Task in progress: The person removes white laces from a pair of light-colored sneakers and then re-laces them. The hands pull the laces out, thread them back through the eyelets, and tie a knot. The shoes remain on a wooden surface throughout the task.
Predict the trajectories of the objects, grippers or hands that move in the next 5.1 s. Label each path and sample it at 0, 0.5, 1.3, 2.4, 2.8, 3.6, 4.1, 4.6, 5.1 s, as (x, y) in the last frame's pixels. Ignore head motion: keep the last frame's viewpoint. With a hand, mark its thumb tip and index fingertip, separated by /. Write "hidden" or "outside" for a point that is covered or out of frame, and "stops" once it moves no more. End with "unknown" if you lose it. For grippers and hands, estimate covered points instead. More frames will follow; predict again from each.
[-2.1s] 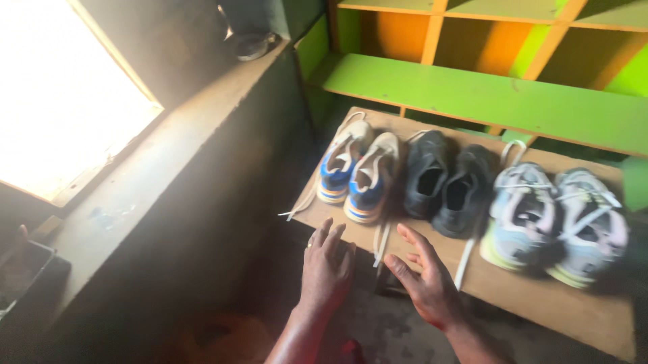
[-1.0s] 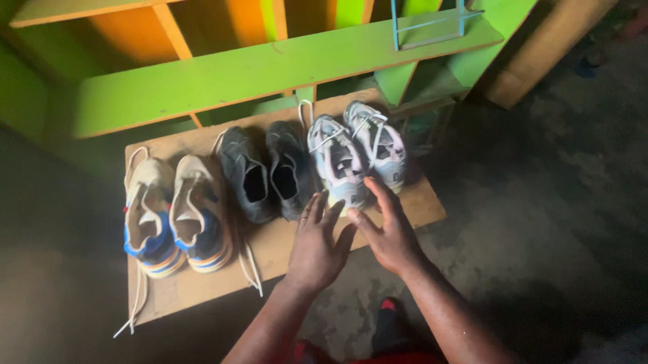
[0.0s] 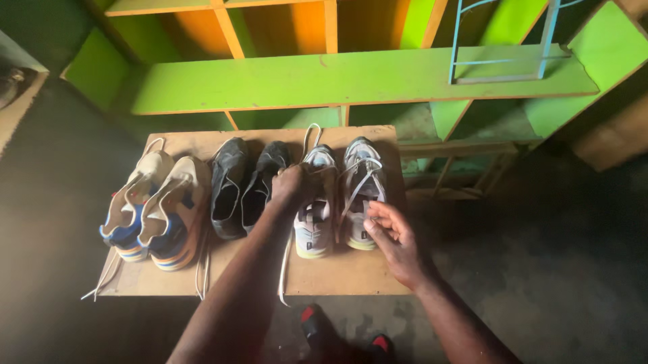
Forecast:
white shoelace: (362, 172) (372, 150) (375, 169) (371, 178) (367, 184) (376, 161) (377, 172) (375, 169) (372, 176)
left hand: (318, 177)/(308, 173) (395, 71)/(393, 32) (383, 98)/(389, 83) (369, 142)/(369, 135) (368, 142)/(371, 137) (356, 138)/(352, 129) (367, 140)/(362, 122) (350, 135)/(350, 124) (358, 134)/(347, 131)
right hand: (369, 226)/(371, 206) (398, 97)/(411, 40) (383, 119)/(382, 106) (384, 159)/(386, 154) (380, 158)/(381, 154) (357, 125)/(359, 126) (369, 133)/(364, 130) (367, 136)/(368, 135) (367, 131)/(362, 127)

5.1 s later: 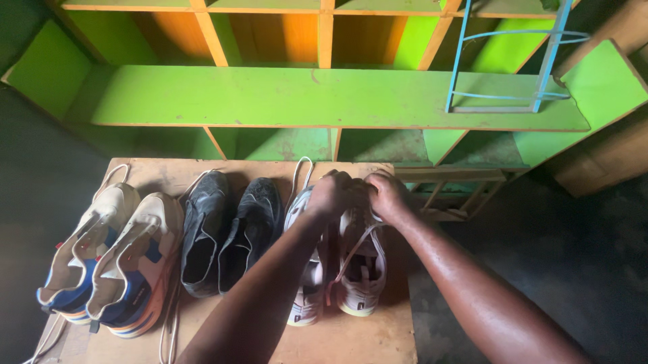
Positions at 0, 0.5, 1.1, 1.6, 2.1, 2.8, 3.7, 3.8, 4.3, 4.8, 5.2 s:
white shoelace: (371, 224) (365, 226) (358, 199) (359, 214) (359, 226) (363, 229) (361, 229) (361, 230) (351, 241) (359, 243) (353, 211)
left hand: (361, 193)/(349, 185) (359, 206)/(358, 189) (333, 157)/(331, 154) (338, 203)/(334, 196) (339, 205)/(335, 200) (343, 208)/(338, 202) (340, 210)/(339, 199) (340, 210)/(338, 197) (341, 210)/(333, 200) (309, 222)/(320, 220) (301, 244)/(312, 243)
right hand: (372, 188)/(367, 183) (367, 193)/(363, 186) (346, 151)/(342, 144) unknown

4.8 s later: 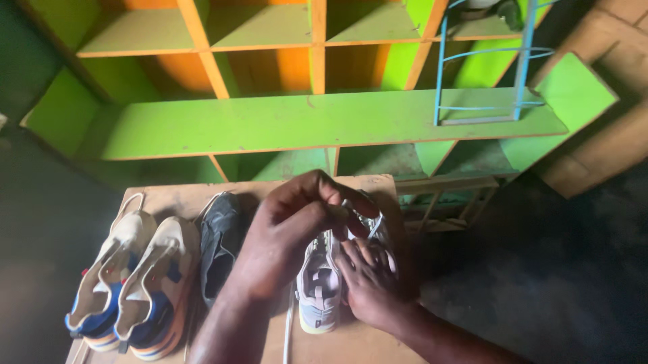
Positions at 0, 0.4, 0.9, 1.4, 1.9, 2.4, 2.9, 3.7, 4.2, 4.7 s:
white shoelace: (373, 222) (364, 204) (405, 239) (388, 226) (394, 226) (406, 240) (408, 258) (400, 245) stops
left hand: (331, 209)/(340, 207) (330, 218)/(339, 216) (369, 182)/(376, 184) (397, 153)/(409, 161) (385, 169)/(380, 178) (417, 88)/(420, 85) (379, 194)/(369, 182) (368, 229)/(357, 230) (361, 219)/(354, 225) (362, 220)/(354, 224)
right hand: (349, 293)/(336, 257) (375, 234)/(381, 224) (488, 173)/(475, 146) (359, 291)/(365, 261) (431, 207)/(423, 191) (532, 101)/(506, 87) (398, 203)/(394, 198) (378, 211)/(377, 210) (379, 213)/(380, 212) (375, 212)/(375, 209)

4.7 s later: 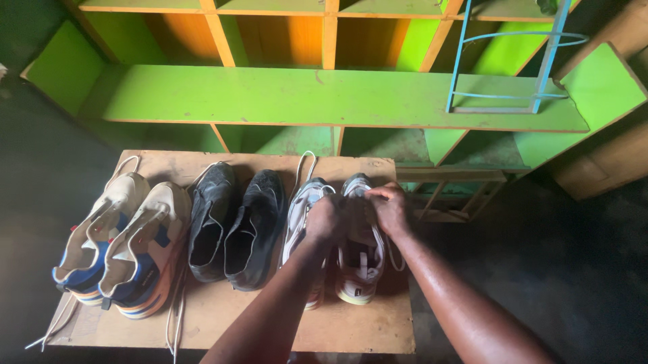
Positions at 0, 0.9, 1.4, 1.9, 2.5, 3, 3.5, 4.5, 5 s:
white shoelace: (385, 233) (366, 165) (379, 242) (375, 235) (371, 232) (369, 228) (371, 234) stops
left hand: (352, 203)/(345, 207) (349, 200)/(341, 206) (339, 173)/(342, 157) (358, 189)/(360, 184) (353, 189)/(348, 186) (355, 190)/(357, 187) (363, 196)/(359, 189) (370, 209)/(367, 190) (363, 196)/(366, 191)
right hand: (368, 196)/(368, 192) (432, 82)/(421, 78) (442, 216)/(435, 227) (368, 196)/(361, 181) (364, 195)/(356, 189) (364, 195)/(363, 188) (370, 200)/(367, 185) (381, 209)/(385, 200) (375, 210)/(384, 198)

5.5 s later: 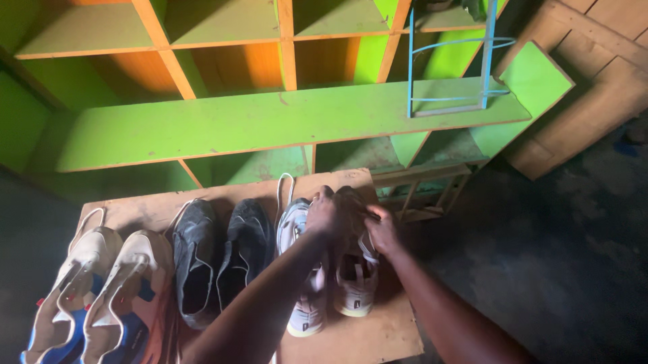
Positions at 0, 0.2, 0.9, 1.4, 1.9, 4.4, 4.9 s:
white shoelace: (367, 247) (368, 250) (370, 253) (360, 244) (355, 226) (363, 227) (336, 216)
left hand: (347, 218)/(342, 204) (351, 216)/(350, 203) (348, 216)/(332, 206) (345, 219)/(346, 217) (335, 191)/(339, 183) (334, 208)/(320, 204) (343, 234)/(336, 234)
right hand: (368, 221)/(370, 209) (366, 220)/(367, 208) (366, 216)/(365, 206) (360, 205)/(350, 204) (361, 201)/(359, 204) (382, 187)/(383, 185) (354, 218)/(353, 214)

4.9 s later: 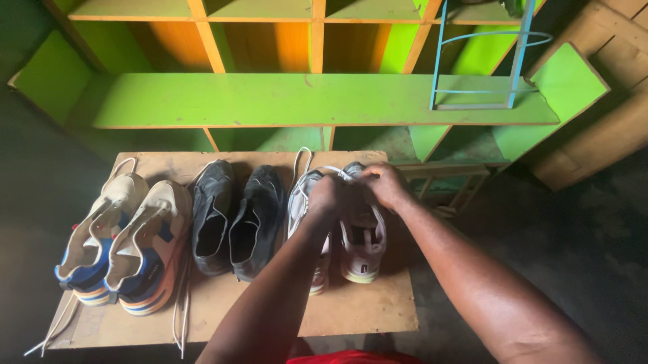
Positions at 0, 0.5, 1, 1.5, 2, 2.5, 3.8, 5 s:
white shoelace: (344, 176) (341, 174) (335, 172) (349, 170) (335, 168) (305, 169) (365, 188) (369, 208)
left hand: (349, 191)/(342, 192) (344, 188)/(344, 185) (342, 192)/(344, 187) (336, 170)/(338, 169) (347, 77)/(350, 81) (358, 172)/(357, 168) (357, 175)/(362, 172) (363, 175)/(364, 168)
right hand: (362, 180)/(361, 177) (358, 182)/(356, 179) (358, 181)/(344, 174) (374, 140)/(372, 134) (369, 213)/(366, 210) (362, 179)/(366, 174) (372, 187)/(371, 179) (375, 188)/(382, 181)

